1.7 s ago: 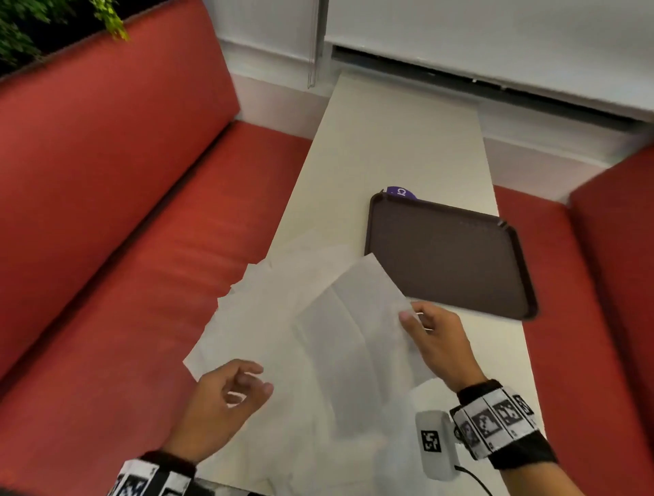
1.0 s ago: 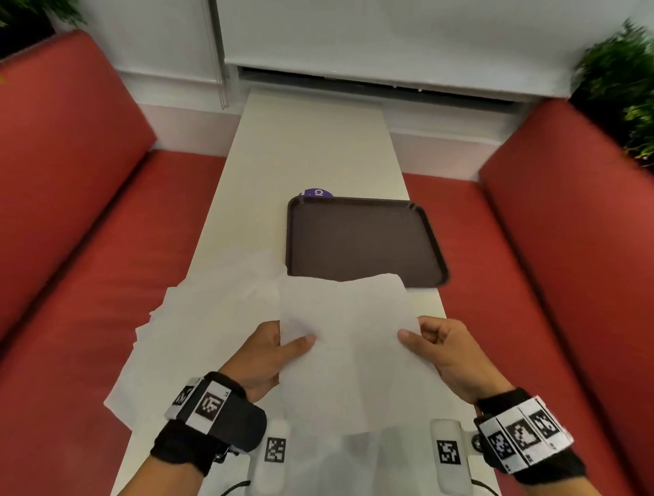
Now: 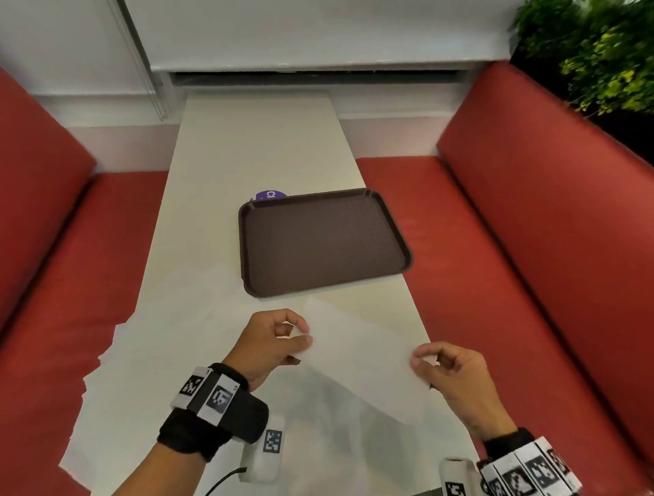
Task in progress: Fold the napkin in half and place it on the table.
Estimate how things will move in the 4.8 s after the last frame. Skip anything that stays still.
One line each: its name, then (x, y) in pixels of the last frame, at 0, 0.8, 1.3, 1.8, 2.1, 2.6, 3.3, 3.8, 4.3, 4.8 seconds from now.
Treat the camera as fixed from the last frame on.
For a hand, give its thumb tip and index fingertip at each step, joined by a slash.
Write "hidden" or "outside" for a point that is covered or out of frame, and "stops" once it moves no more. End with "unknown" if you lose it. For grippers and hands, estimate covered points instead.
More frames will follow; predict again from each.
white paper napkin: (363, 360) (409, 342) (391, 332) (391, 332) (391, 332) (391, 332) (391, 332) (391, 332) hidden hidden
white paper napkin: hidden hidden hidden hidden hidden (331, 374) (322, 355) (342, 233) (294, 304) (260, 264)
left hand: (313, 334)/(312, 330) (373, 354)/(381, 328) (334, 352)/(336, 325) (259, 428)/(258, 384) (255, 421)/(252, 379) (250, 393)/(248, 372) (282, 379)/(278, 358) (265, 290)/(293, 292) (236, 276)/(244, 247) (211, 269)/(221, 249)
right hand: (415, 366)/(415, 365) (419, 380)/(419, 372) (374, 379)/(383, 362) (335, 374)/(357, 362) (326, 386)/(349, 382) (353, 337)/(351, 345) (342, 311)/(346, 314) (420, 202)/(390, 191) (378, 269)/(370, 280) (323, 253)/(311, 244)

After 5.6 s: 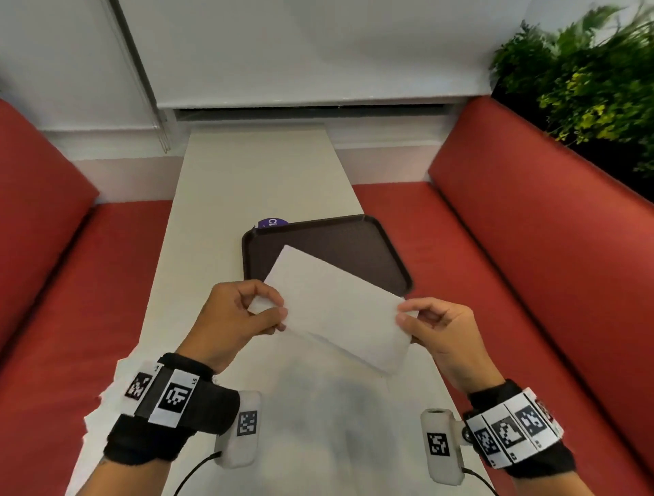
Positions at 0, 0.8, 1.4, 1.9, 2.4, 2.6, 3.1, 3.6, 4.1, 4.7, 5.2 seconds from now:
white paper napkin: (337, 309) (412, 362) (401, 349) (401, 349) (401, 349) hidden hidden hidden hidden hidden hidden
white paper napkin: hidden hidden hidden hidden (338, 432) (327, 385) (307, 347) (317, 344) (383, 358) (409, 355) (399, 345)
left hand: (289, 310)/(291, 303) (384, 338)/(388, 325) (365, 338)/(364, 316) (206, 495)/(203, 476) (247, 443)/(239, 411) (271, 398)/(299, 379) (263, 328)/(268, 316) (263, 309)/(265, 316) (336, 326)/(344, 324) (371, 324)/(386, 315) (328, 357)/(334, 341)
right hand: (402, 323)/(402, 318) (436, 401)/(437, 393) (429, 387)/(431, 379) (364, 439)/(412, 418) (347, 383)/(350, 393) (363, 338)/(346, 334) (371, 325)/(357, 310) (397, 304)/(376, 324) (419, 380)/(421, 368) (429, 390)/(428, 382) (383, 394)/(388, 382)

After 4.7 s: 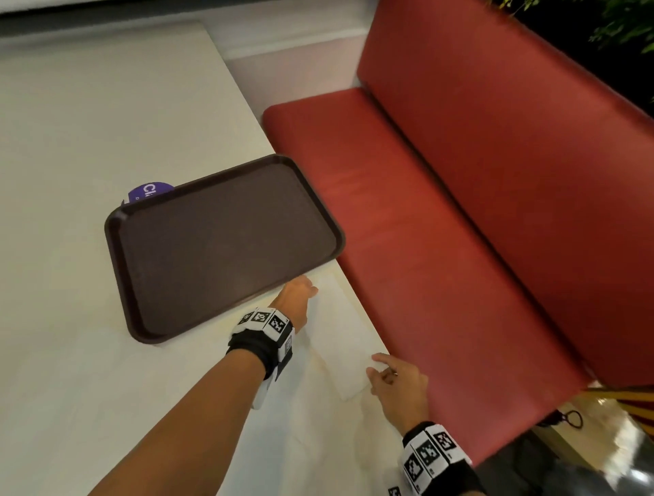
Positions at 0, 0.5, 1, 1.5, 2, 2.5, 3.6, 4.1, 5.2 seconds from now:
white paper napkin: (342, 335) (323, 339) (323, 339) (323, 339) (323, 339) (323, 339) hidden hidden hidden
white paper napkin: hidden hidden hidden (157, 476) (134, 466) (118, 479) outside outside (340, 335)
left hand: (296, 305)/(314, 287) (230, 385)/(236, 362) outside outside outside (49, 475)/(57, 460) outside outside (298, 292)/(312, 283)
right hand: (370, 367)/(369, 358) (313, 401)/(319, 380) (240, 438)/(259, 404) (211, 391)/(212, 396) (191, 363)/(189, 379) (211, 389)/(222, 370) (75, 432)/(72, 414) (107, 455)/(109, 420) (371, 369)/(371, 360)

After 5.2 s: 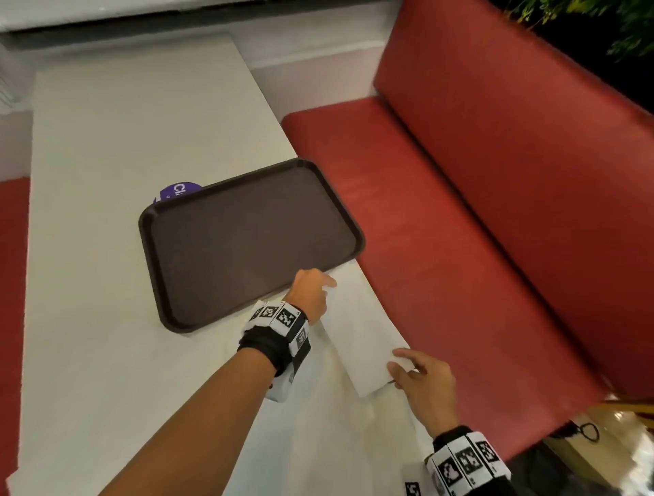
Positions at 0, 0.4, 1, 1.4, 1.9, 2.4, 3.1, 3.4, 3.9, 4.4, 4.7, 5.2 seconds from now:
white paper napkin: (363, 329) (360, 319) (341, 329) (341, 329) (341, 329) (341, 329) hidden hidden hidden hidden hidden hidden
white paper napkin: hidden hidden hidden hidden hidden (261, 401) (203, 373) (182, 382) (190, 431) (228, 435) (322, 395) (358, 327)
left hand: (321, 288)/(334, 280) (318, 302)/(336, 283) (195, 455)/(194, 424) outside/(170, 472) outside/(171, 479) outside/(171, 478) (134, 483)/(149, 393) (86, 439)/(111, 395) (49, 430)/(43, 465) (138, 453)/(138, 426) (263, 368)/(267, 367) (320, 297)/(329, 281)
right hand: (391, 364)/(392, 355) (387, 355)/(388, 340) (359, 344)/(370, 311) (339, 334)/(355, 307) (290, 397)/(312, 350) (274, 360)/(288, 321) (220, 300)/(208, 283) (245, 357)/(225, 332) (283, 341)/(261, 391) (306, 392)/(308, 379) (381, 405)/(382, 396) (395, 354)/(391, 348)

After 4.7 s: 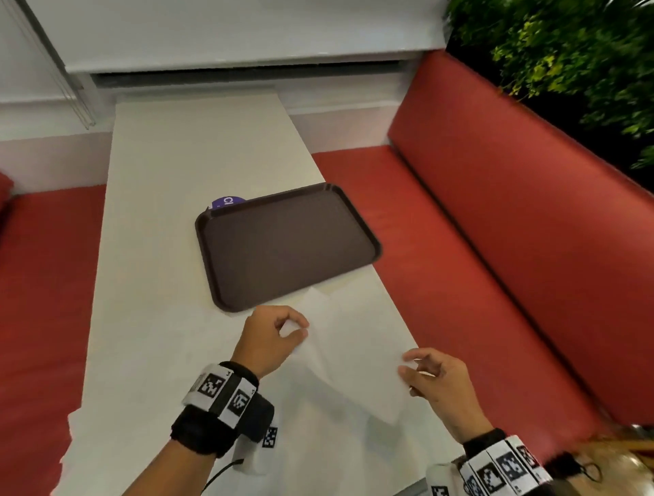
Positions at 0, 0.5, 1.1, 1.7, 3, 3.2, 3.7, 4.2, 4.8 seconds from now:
white paper napkin: (356, 353) (378, 319) (374, 328) (374, 328) (374, 328) hidden hidden hidden hidden
white paper napkin: hidden hidden hidden hidden (294, 288) (310, 306) (295, 293) (309, 310) (377, 319)
left hand: (309, 328)/(315, 325) (345, 294)/(352, 283) (273, 389)/(275, 375) (200, 489)/(198, 482) (265, 296)/(264, 278) (271, 301)/(272, 279) (236, 292)/(242, 270) (236, 285)/(244, 280) (335, 291)/(343, 282)
right hand: (401, 370)/(402, 362) (409, 346)/(406, 338) (337, 377)/(354, 349) (325, 359)/(330, 356) (370, 283)/(356, 278) (384, 296)/(351, 281) (358, 272)/(342, 261) (380, 265)/(368, 278) (406, 347)/(410, 339)

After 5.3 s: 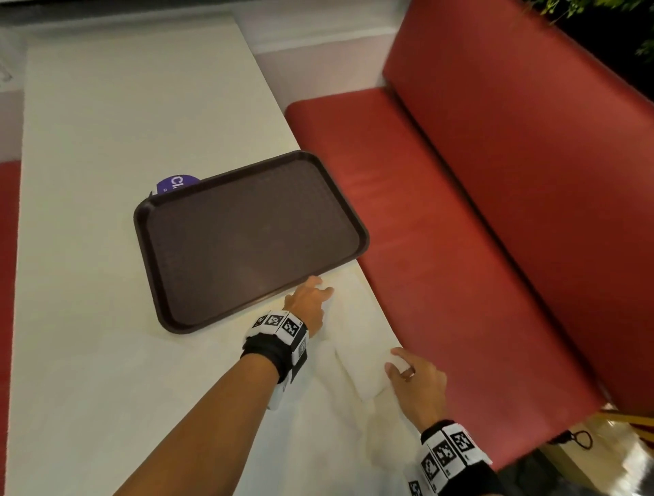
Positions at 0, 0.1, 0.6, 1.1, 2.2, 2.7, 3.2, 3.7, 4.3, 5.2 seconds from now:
white paper napkin: hidden hidden hidden (231, 415) (171, 462) (164, 495) (257, 458) (358, 351) (357, 331) (357, 331)
left hand: (317, 308)/(330, 285) (310, 312)/(320, 290) outside outside outside/(88, 433) outside/(52, 461) (144, 454)/(143, 448) (311, 302)/(324, 289) (307, 321)/(316, 296) outside
right hand: (389, 362)/(392, 348) (388, 363)/(395, 343) (303, 377)/(320, 361) (262, 343)/(260, 348) (267, 402)/(248, 379) (266, 476)/(257, 430) (349, 378)/(347, 402) (398, 388)/(399, 380) (385, 373)/(382, 364) (303, 380)/(311, 384)

